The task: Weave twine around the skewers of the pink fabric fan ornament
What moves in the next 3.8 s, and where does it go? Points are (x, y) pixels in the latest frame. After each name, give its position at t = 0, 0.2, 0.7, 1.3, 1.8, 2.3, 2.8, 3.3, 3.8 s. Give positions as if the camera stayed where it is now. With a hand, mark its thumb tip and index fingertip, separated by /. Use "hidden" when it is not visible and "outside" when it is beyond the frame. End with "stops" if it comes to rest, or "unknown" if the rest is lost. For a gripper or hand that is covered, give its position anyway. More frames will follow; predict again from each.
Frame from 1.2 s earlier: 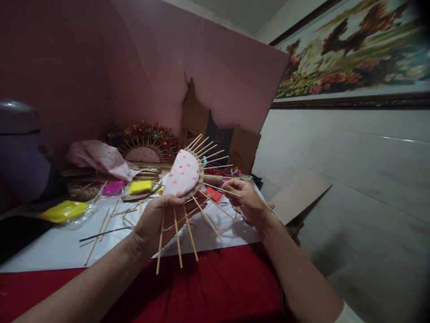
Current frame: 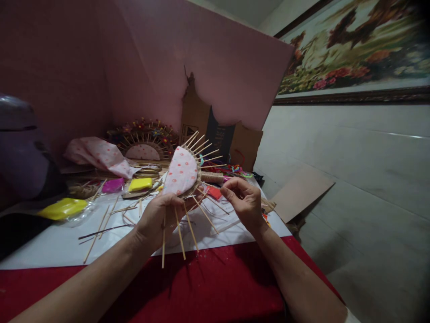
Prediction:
pink dotted fabric fan with skewers: (184, 175) (182, 175) (183, 173) (182, 172) (180, 174) (180, 166) (189, 169) (192, 171) (194, 177)
loose strand of jute twine: (215, 189) (216, 188) (218, 187) (215, 185) (214, 183) (215, 181) (226, 179) (233, 175) (233, 173)
left hand: (186, 202)/(198, 178) (184, 202)/(196, 180) (185, 205)/(199, 183) (185, 203)/(195, 178) (183, 199)/(195, 179) (179, 194)/(191, 171) (181, 199)/(198, 184) (180, 200)/(196, 182) (181, 205)/(199, 184)
right hand: (221, 188)/(225, 195) (224, 185)/(229, 193) (230, 184)/(235, 192) (228, 183)/(232, 189) (227, 183)/(230, 189) (227, 181)/(228, 187) (235, 175)/(240, 181) (245, 166)/(245, 176) (245, 168)/(247, 171)

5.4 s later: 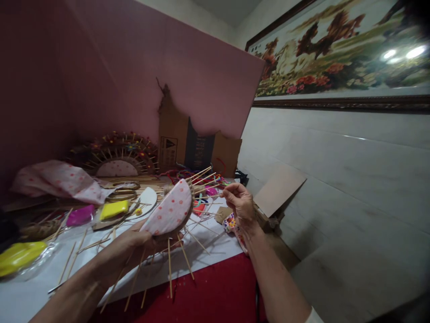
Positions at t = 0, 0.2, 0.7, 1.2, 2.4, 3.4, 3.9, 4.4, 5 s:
pink dotted fabric fan with skewers: hidden (173, 213) hidden hidden hidden (182, 227) (183, 229) (186, 232) (184, 229)
loose strand of jute twine: (214, 197) (213, 197) (219, 194) (220, 198) (222, 195) (227, 194) (225, 195) (226, 200) (230, 197)
right hand: (223, 191)/(227, 191) (221, 192)/(226, 193) (229, 187)/(232, 186) (227, 189)/(231, 188) (228, 189)/(231, 187) (233, 184)/(238, 186) (242, 184)/(240, 188) (227, 189)/(232, 193) (237, 183)/(241, 185)

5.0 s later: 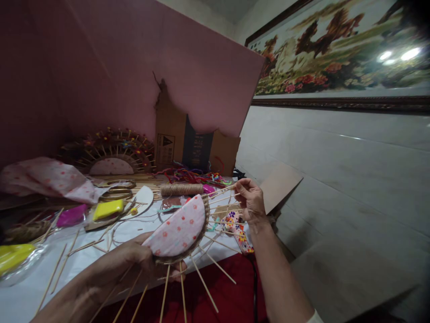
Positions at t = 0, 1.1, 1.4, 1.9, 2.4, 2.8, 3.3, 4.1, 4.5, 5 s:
pink dotted fabric fan with skewers: (181, 230) (181, 230) (181, 229) (180, 225) (172, 258) (159, 268) (157, 233) (225, 219) (226, 231) (230, 200)
loose strand of jute twine: (228, 196) (214, 201) (219, 198) (216, 199) (206, 218) (194, 222) (186, 251) (139, 258) (144, 245) (159, 246)
left hand: (152, 275)/(184, 245) (153, 274)/(188, 238) (154, 273)/(187, 237) (168, 254)/(184, 227) (166, 256)/(183, 223) (169, 235)/(161, 239) (148, 217)/(152, 210) (126, 204)/(125, 196) (157, 210)/(161, 212) (149, 253)/(152, 257)
right hand: (236, 182)/(240, 185) (218, 195)/(217, 196) (226, 187)/(228, 189) (223, 187)/(224, 189) (204, 191)/(204, 193) (183, 194)/(184, 194) (221, 178)/(214, 184) (240, 216)/(239, 208) (240, 223)/(240, 217) (244, 204)/(245, 202)

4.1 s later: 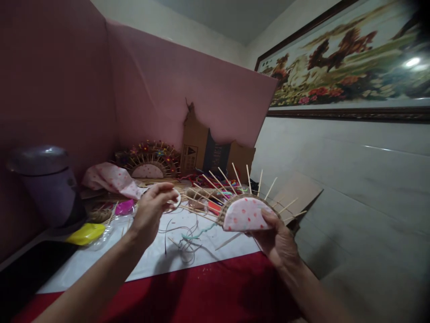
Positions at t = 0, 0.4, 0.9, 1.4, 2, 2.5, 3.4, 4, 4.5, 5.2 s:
pink dotted fabric fan with skewers: (248, 214) (249, 224) (251, 199) (236, 197) (227, 193) (230, 200) (228, 200) (229, 199) (226, 201) (219, 206)
loose strand of jute twine: (181, 238) (190, 225) (197, 230) (178, 232) (178, 233) (188, 224) (193, 221) (191, 220) (199, 233) (180, 226)
left hand: (179, 194)/(176, 189) (198, 200)/(200, 202) (190, 234)/(192, 237) (196, 182)/(195, 191) (193, 190)/(188, 203) (188, 195)/(187, 206) (193, 202)/(192, 205) (192, 205)/(189, 201) (206, 214)/(202, 220) (205, 212)/(208, 208)
right hand: (262, 211)/(260, 206) (261, 217)/(261, 214) (264, 202)/(265, 201) (251, 200)/(250, 198) (215, 193)/(210, 200) (217, 200)/(215, 205) (216, 199)/(212, 206) (219, 197)/(213, 205) (215, 200)/(213, 208) (206, 208)/(203, 212)

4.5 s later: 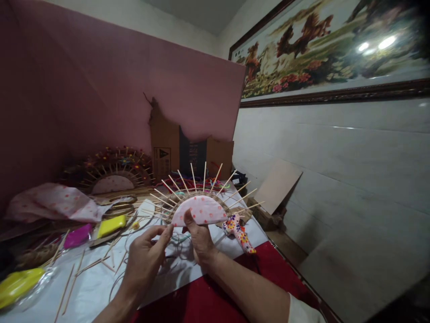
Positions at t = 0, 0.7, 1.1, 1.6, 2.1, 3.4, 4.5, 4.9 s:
pink dotted fabric fan with skewers: (199, 210) (190, 218) (172, 215) (172, 215) (172, 215) (167, 213) (174, 235) (174, 236)
loose strand of jute twine: (168, 256) (141, 254) (123, 254) (119, 254) (116, 256) (107, 260) (122, 296) (121, 302)
left hand: (175, 230)/(173, 238) (175, 228)/(179, 222) (156, 224)/(156, 216) (157, 225)/(156, 219) (156, 227)/(157, 220) (152, 224)/(151, 219) (169, 208)/(172, 213) (170, 207)/(169, 212)
right hand: (185, 212)/(185, 220) (172, 226)/(173, 228) (198, 207)/(197, 202) (204, 198)/(203, 199) (205, 199)/(204, 199) (211, 197)/(205, 202) (182, 217)/(181, 215) (181, 218)/(180, 217)

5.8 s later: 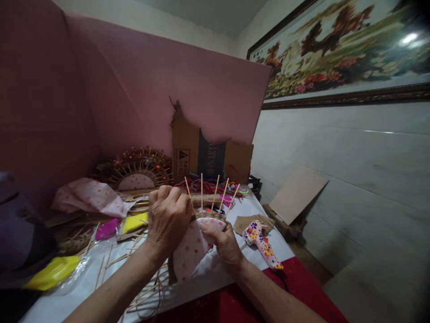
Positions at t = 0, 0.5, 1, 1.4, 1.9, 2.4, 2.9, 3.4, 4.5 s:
pink dotted fabric fan with skewers: (194, 242) (193, 250) (194, 249) (194, 244) (192, 246) (189, 246) (192, 247) (198, 234) (198, 237)
loose strand of jute twine: (148, 299) (148, 301) (153, 297) (146, 298) (145, 303) (141, 303) (137, 303) (142, 297) (140, 292)
left hand: (190, 199)/(188, 206) (205, 202)/(203, 206) (208, 197)/(207, 197) (177, 197)/(180, 193) (185, 212)/(186, 214) (181, 203)/(181, 208) (181, 201)/(182, 200) (180, 214)/(179, 218) (170, 207)/(170, 209)
right hand: (202, 224)/(200, 225) (198, 230)/(196, 219) (199, 229)/(197, 220) (203, 225)/(201, 228) (200, 227)/(196, 227) (199, 229)/(197, 233) (202, 228)/(200, 234) (208, 220)/(209, 226) (208, 221)/(208, 226)

